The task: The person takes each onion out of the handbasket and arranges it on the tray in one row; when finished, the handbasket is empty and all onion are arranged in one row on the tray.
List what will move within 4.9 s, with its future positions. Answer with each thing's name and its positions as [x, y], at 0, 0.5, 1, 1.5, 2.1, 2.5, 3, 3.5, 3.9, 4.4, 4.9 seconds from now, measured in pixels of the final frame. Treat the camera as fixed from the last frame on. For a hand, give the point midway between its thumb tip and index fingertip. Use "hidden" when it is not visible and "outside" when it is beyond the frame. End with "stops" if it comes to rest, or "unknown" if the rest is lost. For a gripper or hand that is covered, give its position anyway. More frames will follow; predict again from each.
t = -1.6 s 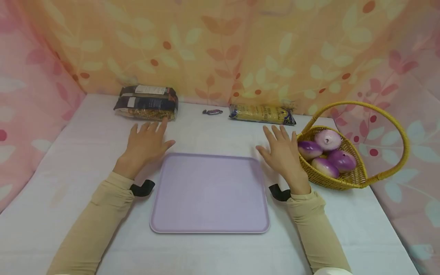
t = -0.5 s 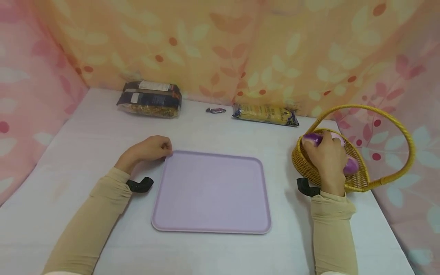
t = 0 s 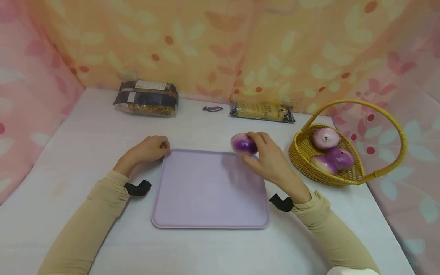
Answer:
purple onion: [244, 144] [199, 166] [177, 170] [170, 171] stops
purple onion: [325, 165] [325, 165] [325, 165] [325, 165] [325, 165] [325, 165] [322, 161] [323, 157] [301, 134] [230, 159] [217, 166]
right hand: [245, 145] [198, 169] [175, 173] [167, 173] [189, 160] [274, 142] [319, 157] [323, 152] [303, 133] [230, 160] [215, 167]

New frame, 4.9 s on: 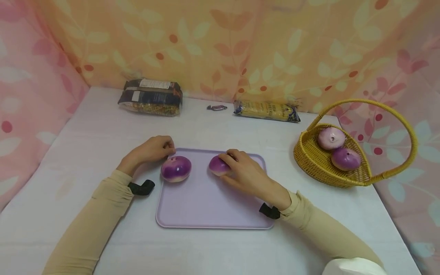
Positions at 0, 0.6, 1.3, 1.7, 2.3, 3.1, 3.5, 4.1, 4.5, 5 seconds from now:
purple onion: [221, 166] [207, 166] stops
purple onion: [346, 159] [346, 159] [346, 159] [346, 159] [344, 158] [343, 156] [343, 151] [278, 148] [246, 167] [236, 165]
right hand: [219, 167] [205, 167] [201, 168] [212, 163] [334, 132] [343, 155] [343, 148] [276, 146] [242, 165] [233, 166]

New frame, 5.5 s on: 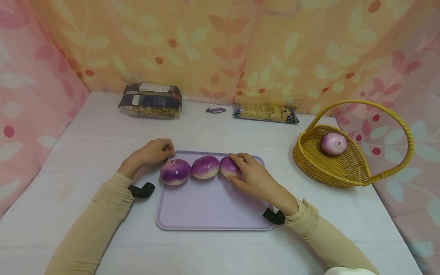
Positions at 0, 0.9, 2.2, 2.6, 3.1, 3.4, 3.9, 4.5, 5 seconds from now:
purple onion: [232, 167] [237, 181] [237, 181] [237, 181] [237, 181] [237, 181] [237, 181] [237, 181] [237, 185]
purple onion: [333, 143] [333, 143] [334, 147] [327, 143] [276, 175] [268, 182] [260, 180] [259, 178] [264, 180]
left hand: [171, 154] [171, 154] [171, 154] [171, 154] [171, 154] [171, 154] [171, 154] [177, 143] [229, 182]
right hand: [227, 167] [282, 135] [326, 142] [327, 137] [273, 177] [265, 187] [255, 183] stops

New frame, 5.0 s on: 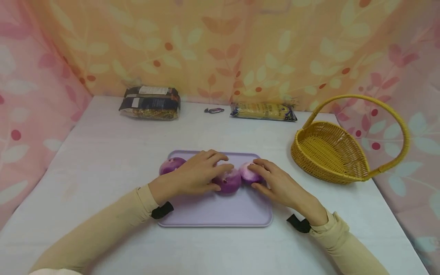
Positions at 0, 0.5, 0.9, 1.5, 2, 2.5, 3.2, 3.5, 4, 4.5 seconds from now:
purple onion: [228, 180] [228, 175] [226, 171] stops
left hand: [225, 180] [227, 177] [224, 171] [220, 167] [178, 174] [183, 175] [184, 177] [185, 170] [182, 165] [182, 167]

